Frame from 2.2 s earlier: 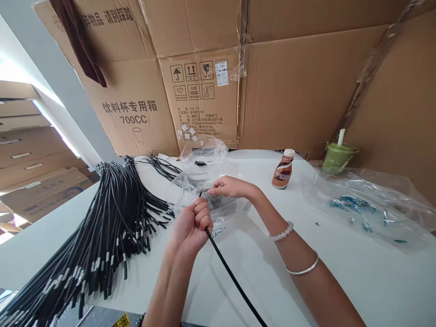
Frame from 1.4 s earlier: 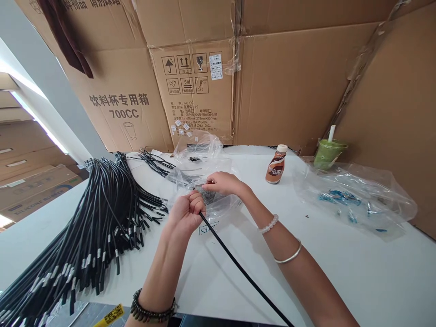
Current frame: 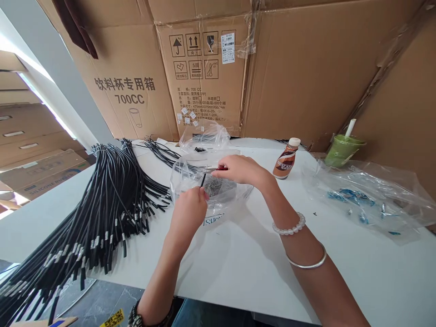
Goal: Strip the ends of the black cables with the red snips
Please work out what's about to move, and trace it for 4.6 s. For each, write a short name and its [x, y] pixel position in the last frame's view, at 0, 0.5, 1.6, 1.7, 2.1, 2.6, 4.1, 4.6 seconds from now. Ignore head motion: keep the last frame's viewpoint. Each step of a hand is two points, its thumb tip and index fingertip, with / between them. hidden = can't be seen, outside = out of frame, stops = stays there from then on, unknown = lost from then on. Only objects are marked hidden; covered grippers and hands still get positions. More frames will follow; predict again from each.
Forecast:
black cable: [203, 181] [160, 248] [147, 246] [147, 246] [149, 242] [197, 176] [206, 186] [207, 189]
red snips: [218, 168] [218, 176] [217, 180] [217, 180] [218, 178] [226, 166] [219, 186] [221, 188]
left hand: [207, 192]/[208, 202] [204, 194]/[204, 200] [199, 196]/[197, 200] [199, 196]/[198, 199] [202, 190]/[199, 193] [190, 185]/[193, 192] [207, 198]/[199, 203] [207, 199]/[199, 206]
right hand: [215, 174]/[229, 175] [214, 181]/[227, 183] [216, 185]/[227, 187] [216, 186]/[226, 188] [216, 183]/[224, 184] [226, 172]/[231, 175] [214, 188]/[224, 192] [218, 191]/[228, 195]

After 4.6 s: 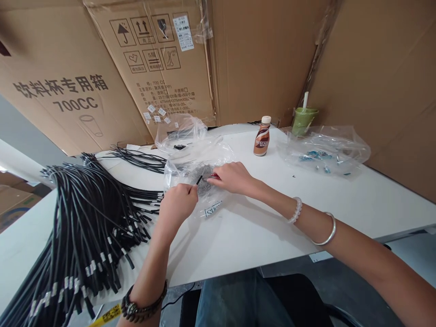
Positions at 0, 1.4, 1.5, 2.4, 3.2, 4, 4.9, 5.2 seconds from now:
red snips: [212, 176] [212, 175] [213, 175] [216, 176] [218, 178] stops
left hand: [201, 189]/[194, 199] [191, 182]/[194, 195] [191, 182]/[195, 196] [196, 184]/[198, 198] [195, 186]/[197, 196] [200, 191]/[199, 202] [194, 188]/[193, 196] [198, 189]/[197, 198]
right hand: [210, 179]/[219, 181] [206, 177]/[217, 181] [207, 176]/[217, 181] [212, 177]/[220, 184] [211, 180]/[225, 185] [213, 181]/[230, 184] [216, 180]/[229, 185] [213, 180]/[226, 187]

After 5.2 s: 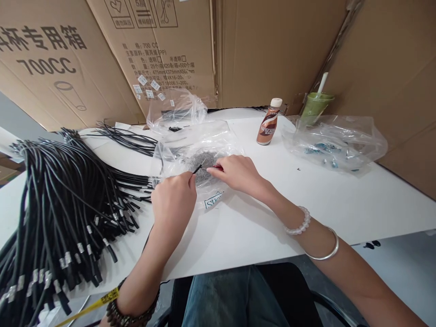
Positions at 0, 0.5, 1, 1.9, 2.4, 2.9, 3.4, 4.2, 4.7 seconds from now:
black cable: [197, 170] [193, 165] [193, 167] [193, 166] [189, 163] [191, 162] [189, 162] [189, 161] [190, 158]
red snips: [217, 167] [218, 166] [213, 167] [213, 166] [209, 161] [210, 162] [210, 163] [209, 162] [212, 157]
left hand: [192, 178]/[190, 187] [187, 174]/[188, 185] [187, 171]/[193, 185] [185, 171]/[189, 186] [184, 165]/[186, 179] [186, 166]/[189, 181] [188, 167]/[188, 173] [184, 167]/[188, 175] [184, 164]/[189, 177]
right hand: [210, 169]/[224, 178] [211, 165]/[222, 175] [205, 166]/[218, 177] [204, 165]/[219, 176] [201, 163]/[214, 174] [204, 162]/[217, 174] [204, 164]/[218, 174] [203, 163]/[216, 172] [207, 159]/[217, 170]

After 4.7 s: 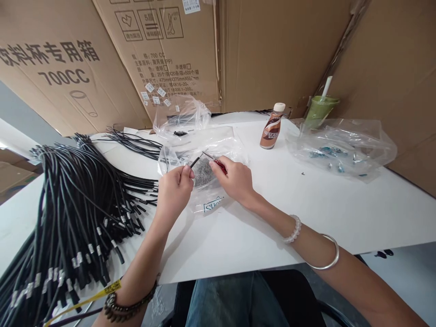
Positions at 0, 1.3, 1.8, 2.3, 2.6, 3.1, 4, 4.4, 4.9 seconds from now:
black cable: [194, 163] [160, 242] [162, 245] [164, 248] [165, 250] [189, 199] stops
red snips: [216, 162] [224, 156] [226, 162] [224, 165] [224, 166] [211, 184] [210, 189] stops
left hand: [189, 169]/[193, 181] [170, 168]/[167, 182] unknown
right hand: [211, 163]/[221, 174] [220, 158]/[229, 170] [222, 162]/[233, 175] [219, 167]/[232, 178] [218, 166]/[230, 177] [204, 190]/[211, 190] [204, 191]/[215, 194] [205, 194]/[217, 195] [205, 193]/[217, 197]

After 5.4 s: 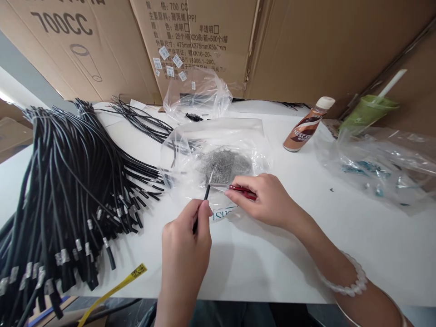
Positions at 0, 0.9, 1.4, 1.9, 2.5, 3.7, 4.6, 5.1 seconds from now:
black cable: [206, 195] [209, 178] [209, 179] [211, 178] [207, 173] [209, 177] [211, 182] [211, 181]
red snips: [235, 189] [240, 176] [241, 175] [242, 176] [241, 176] [239, 175] [245, 180] [245, 177]
left hand: [205, 207]/[209, 226] [209, 182]/[210, 201] [209, 184]/[208, 207] [209, 186]/[209, 208] [204, 181]/[209, 191] [208, 185]/[210, 202] [207, 190]/[210, 186] [207, 188]/[211, 187]
right hand: [225, 193]/[240, 202] [229, 176]/[246, 186] [229, 175]/[247, 186] [230, 176]/[249, 187] [232, 176]/[249, 187] [230, 175]/[248, 187] [233, 180]/[255, 193] [234, 177]/[255, 189]

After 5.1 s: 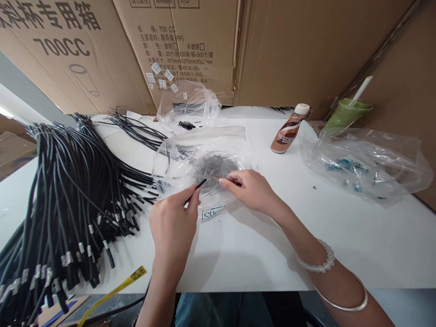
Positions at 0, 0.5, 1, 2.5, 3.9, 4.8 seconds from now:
red snips: [230, 181] [229, 183] [230, 182] [228, 179] [226, 184] [228, 192]
left hand: [196, 192]/[200, 191] [196, 191]/[199, 194] [196, 190]/[201, 194] [195, 189]/[200, 189] [199, 198]/[206, 204] [195, 204]/[202, 207]
right hand: [221, 181]/[239, 191] [219, 184]/[238, 193] [218, 183]/[238, 193] [217, 179]/[236, 189] [217, 190]/[238, 196] [215, 197]/[236, 202]

